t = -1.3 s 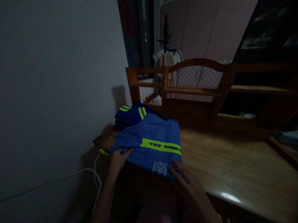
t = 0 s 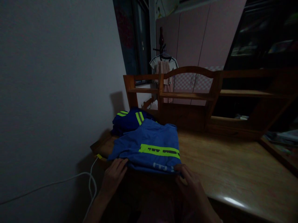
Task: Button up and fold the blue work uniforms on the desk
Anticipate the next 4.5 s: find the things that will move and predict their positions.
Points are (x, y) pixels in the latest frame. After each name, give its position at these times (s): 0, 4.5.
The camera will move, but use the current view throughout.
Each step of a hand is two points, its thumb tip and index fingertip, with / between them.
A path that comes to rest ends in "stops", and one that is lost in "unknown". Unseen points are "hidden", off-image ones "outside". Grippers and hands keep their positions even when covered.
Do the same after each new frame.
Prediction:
light blue short-sleeved work shirt: (148, 147) outside
left hand: (125, 167)/(128, 160) (204, 146)/(203, 145)
right hand: (181, 176)/(174, 169) (227, 150)/(228, 141)

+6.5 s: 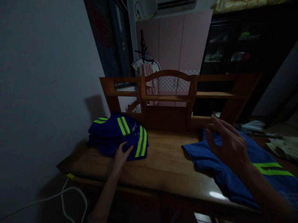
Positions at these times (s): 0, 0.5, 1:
dark blue work jacket with reflective stripes: (119, 136) (115, 139) (130, 168)
left hand: (132, 147)/(127, 142) (135, 144)/(133, 143) (168, 194)/(175, 185)

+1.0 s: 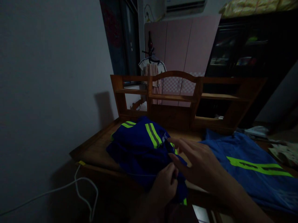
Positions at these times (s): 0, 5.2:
dark blue work jacket with reflective stripes: (142, 155) (172, 104)
right hand: (177, 165)/(167, 146) (206, 58)/(204, 46)

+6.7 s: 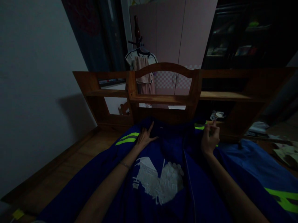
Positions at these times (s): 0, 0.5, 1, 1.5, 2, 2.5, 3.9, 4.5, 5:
left hand: (158, 137)/(152, 123) (156, 143)/(161, 137) (158, 137)/(157, 138) (162, 137)/(158, 138) (161, 137)/(158, 137) (161, 137)/(158, 137) (160, 137)/(159, 137) (159, 137)/(159, 136) (157, 135)/(158, 134)
right hand: (207, 129)/(208, 127) (195, 135)/(201, 125) (196, 136)/(201, 126) stops

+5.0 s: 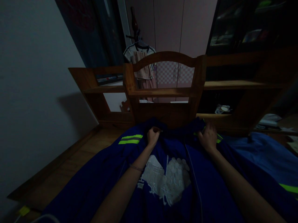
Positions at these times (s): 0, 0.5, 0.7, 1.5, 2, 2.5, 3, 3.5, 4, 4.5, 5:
dark blue work jacket with reflective stripes: (165, 179) (165, 180) (165, 180) (165, 180) (165, 180) (166, 180) (166, 181) (166, 181) (166, 181) (166, 182) (164, 189)
left hand: (159, 131)/(159, 129) (160, 132)/(159, 131) (161, 132)/(160, 131) (161, 133)/(160, 131) (161, 132)/(160, 131) (162, 131)/(160, 131) (162, 131)/(160, 131) (162, 131)/(160, 131) (162, 132)/(161, 131) (162, 132)/(160, 132) (128, 154)/(125, 139)

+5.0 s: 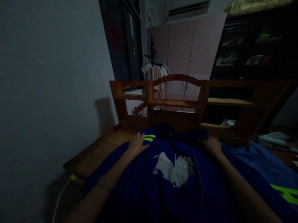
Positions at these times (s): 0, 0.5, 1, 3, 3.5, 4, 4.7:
dark blue work jacket with reflective stripes: (173, 175) (169, 186) (164, 189) (175, 194) (174, 192) (170, 180) (165, 166)
left hand: (148, 146)/(146, 135) (141, 153)/(140, 150) (126, 153)/(127, 154) (135, 143)/(134, 143) (133, 145)/(130, 145) (121, 155)/(122, 151) (115, 121)/(115, 119)
right hand: (204, 139)/(208, 132) (154, 155)/(157, 147) (145, 146)/(144, 147) (186, 197)/(185, 191) (164, 145)/(169, 141) unknown

